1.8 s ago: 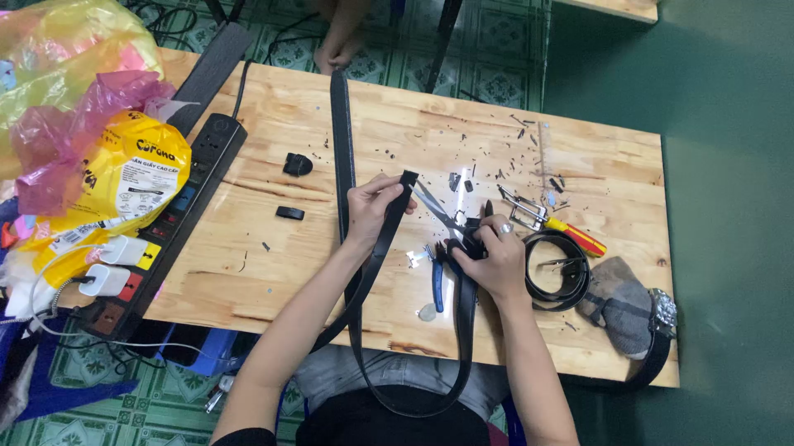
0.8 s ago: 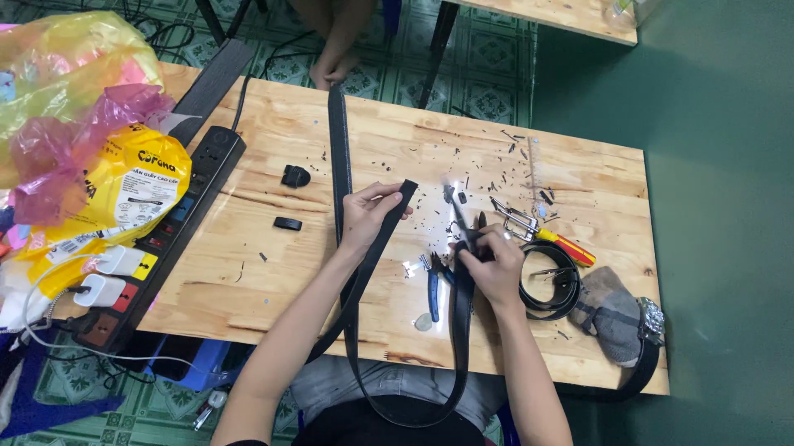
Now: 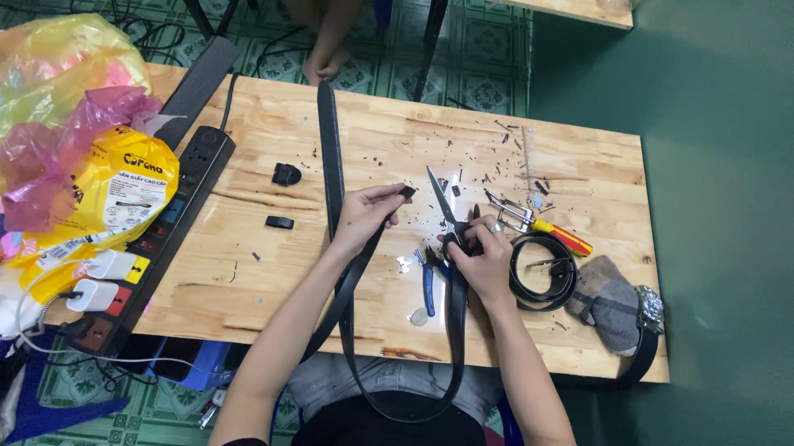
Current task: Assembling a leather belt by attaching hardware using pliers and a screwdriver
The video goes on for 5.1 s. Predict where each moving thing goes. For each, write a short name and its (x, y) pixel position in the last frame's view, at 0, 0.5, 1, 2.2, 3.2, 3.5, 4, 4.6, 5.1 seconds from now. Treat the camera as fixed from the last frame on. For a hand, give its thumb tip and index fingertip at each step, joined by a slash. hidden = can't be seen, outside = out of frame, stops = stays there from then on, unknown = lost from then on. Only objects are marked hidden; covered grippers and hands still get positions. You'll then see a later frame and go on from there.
narrow black leather strap: (354, 275) (359, 280) (363, 283) (373, 291) (366, 295) (368, 292) (360, 283) (353, 290) (361, 284)
black-handled scissors: (450, 219) (450, 219) (468, 223) (490, 231) (469, 234) (465, 225) (583, 198) stops
blue-handled cutting pliers: (431, 274) (431, 274) (431, 274) (431, 274) (431, 274) (431, 274) (431, 274) (431, 274) (478, 246)
left hand: (405, 199)/(403, 184) (404, 197)/(409, 192) (419, 216)/(423, 212) (434, 232)/(437, 226) (437, 238)/(440, 237) (434, 229)/(437, 224) (406, 211)/(409, 205) (406, 206)/(407, 194) (415, 207)/(420, 202)
right hand: (456, 241)/(469, 243) (454, 241)/(468, 242) (451, 236)/(468, 242) (441, 236)/(457, 224) (433, 248)/(454, 249) (443, 236)/(465, 240) (590, 219)/(601, 213) (414, 297)/(447, 287) (482, 258)/(478, 274)

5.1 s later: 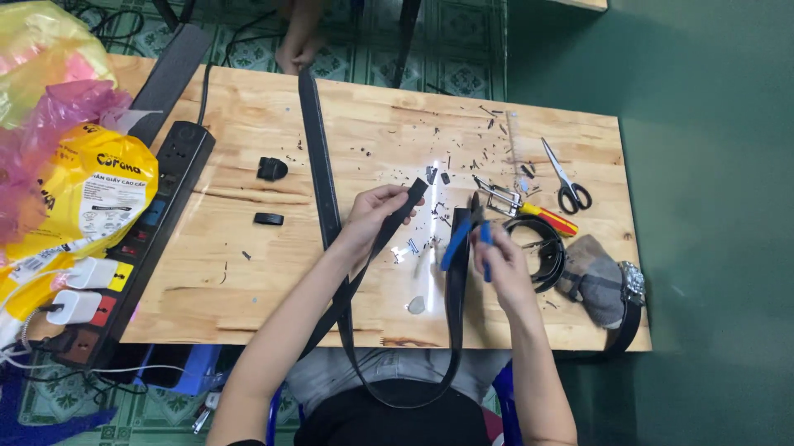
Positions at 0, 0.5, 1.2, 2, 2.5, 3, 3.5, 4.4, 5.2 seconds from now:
narrow black leather strap: (360, 275) (366, 271) (370, 276) (370, 276) (373, 277) (373, 274) (375, 276) (378, 283) (375, 276)
blue-handled cutting pliers: (473, 232) (447, 212) (440, 222) stops
left hand: (410, 195)/(414, 191) (407, 193)/(411, 186) (413, 200)/(417, 191) (418, 201)/(418, 190) (420, 207)/(420, 195) (421, 203)/(423, 193) (420, 203)/(423, 194) (427, 210)/(430, 202) (420, 204)/(425, 200)
right hand: (479, 243)/(474, 259) (431, 219)/(455, 189) (426, 222)/(442, 190) (426, 222)/(441, 191) (431, 221)/(441, 197) (433, 220)/(447, 190) (428, 221)/(444, 191) (431, 219)/(442, 192) (437, 221)/(447, 193)

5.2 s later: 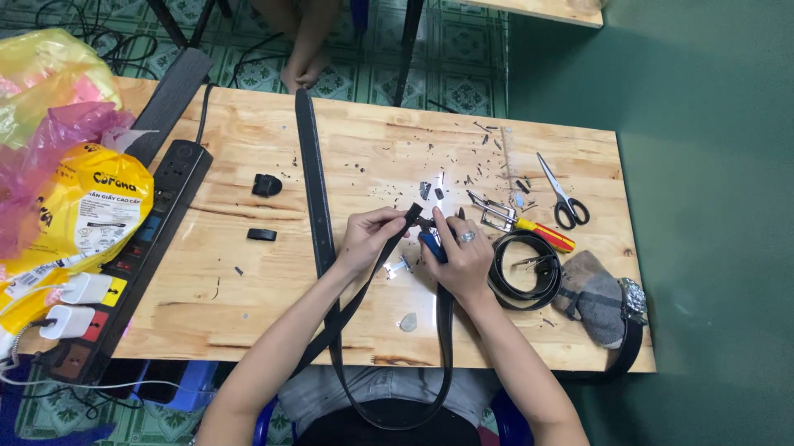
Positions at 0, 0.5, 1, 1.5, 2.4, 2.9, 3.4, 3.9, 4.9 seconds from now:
left hand: (407, 220)/(412, 215) (410, 222)/(414, 214) (405, 217)/(410, 209) (405, 218)/(407, 210) (410, 219)/(411, 208) (395, 210)/(407, 190) (400, 211)/(400, 207) (385, 206)/(401, 196) (407, 223)/(409, 214)

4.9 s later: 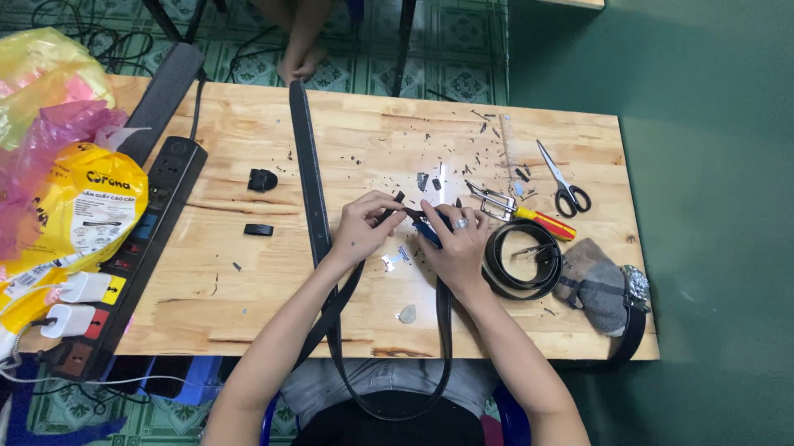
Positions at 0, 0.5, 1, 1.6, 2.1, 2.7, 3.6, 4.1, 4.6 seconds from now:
narrow black leather strap: (352, 281) (351, 280) (348, 281) (354, 274) (352, 285) (337, 285) (346, 283) (347, 288) (355, 283)
blue-handled cutting pliers: (426, 227) (424, 226) (431, 224) (432, 224) (453, 217) (442, 222) (441, 229) (448, 220) (437, 236)
left hand: (403, 215)/(404, 206) (399, 214)/(401, 202) (384, 202)/(394, 188) (398, 213)/(392, 196) (414, 232)/(420, 227) (410, 243)/(411, 232) (417, 252)/(416, 238) (415, 246)/(428, 222) (409, 233)/(409, 206)
right hand: (426, 226)/(422, 203) (423, 226)/(420, 204) (426, 223)/(432, 199) (423, 223)/(434, 197) (434, 221)/(439, 201) (418, 236)/(422, 218) (424, 249)/(421, 236) (430, 228)/(428, 218) (406, 235)/(427, 215)

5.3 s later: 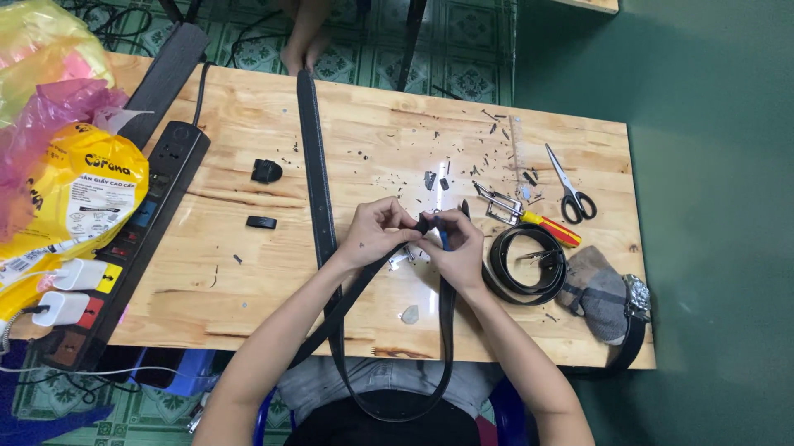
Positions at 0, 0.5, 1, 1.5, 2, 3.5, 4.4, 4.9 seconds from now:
narrow black leather strap: (360, 284) (357, 286) (360, 286) (359, 281) (347, 282) (340, 286) (338, 286) (348, 288)
blue-handled cutting pliers: (444, 233) (440, 234) (440, 242) (450, 240) (445, 257) (448, 256) (453, 248) (455, 256)
left hand: (422, 234)/(394, 229) (426, 232)/(429, 207) (428, 233)/(431, 218) (417, 223)/(421, 203) (417, 239)/(417, 218) stops
right hand: (412, 238)/(426, 219) (415, 233)/(421, 213) (417, 237)/(436, 229) (425, 232)/(446, 217) (432, 246)/(445, 230) (446, 251)/(453, 227) (443, 255)/(447, 231) (445, 251)/(453, 228)

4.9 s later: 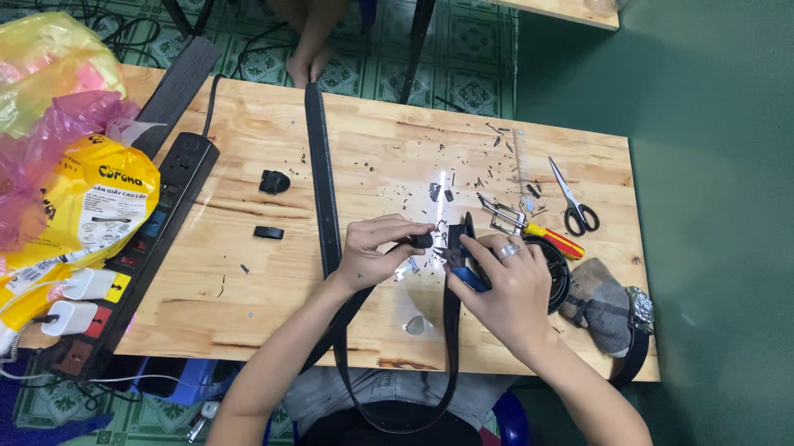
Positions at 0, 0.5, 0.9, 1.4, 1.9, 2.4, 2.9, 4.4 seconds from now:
narrow black leather strap: (356, 300) (351, 305) (347, 313) (346, 314) (353, 284) (347, 294) (346, 292) (365, 290)
blue-handled cutting pliers: (462, 269) (456, 261) (463, 260) (455, 250) (445, 220) (430, 213) (440, 215) (440, 215)
left hand: (429, 245)/(430, 230) (431, 245)/(434, 232) (431, 244)/(436, 234) (429, 243)/(433, 231) (393, 212)/(393, 193) (387, 206)/(386, 190) (383, 201)/(381, 186) (417, 232)/(422, 229)
right hand: (451, 264)/(460, 241) (451, 258)/(465, 242) (458, 263)/(464, 238) (453, 250)/(460, 232) (435, 223)/(450, 204) (421, 219)/(431, 201) (406, 279)/(401, 261) (438, 243)/(438, 235)

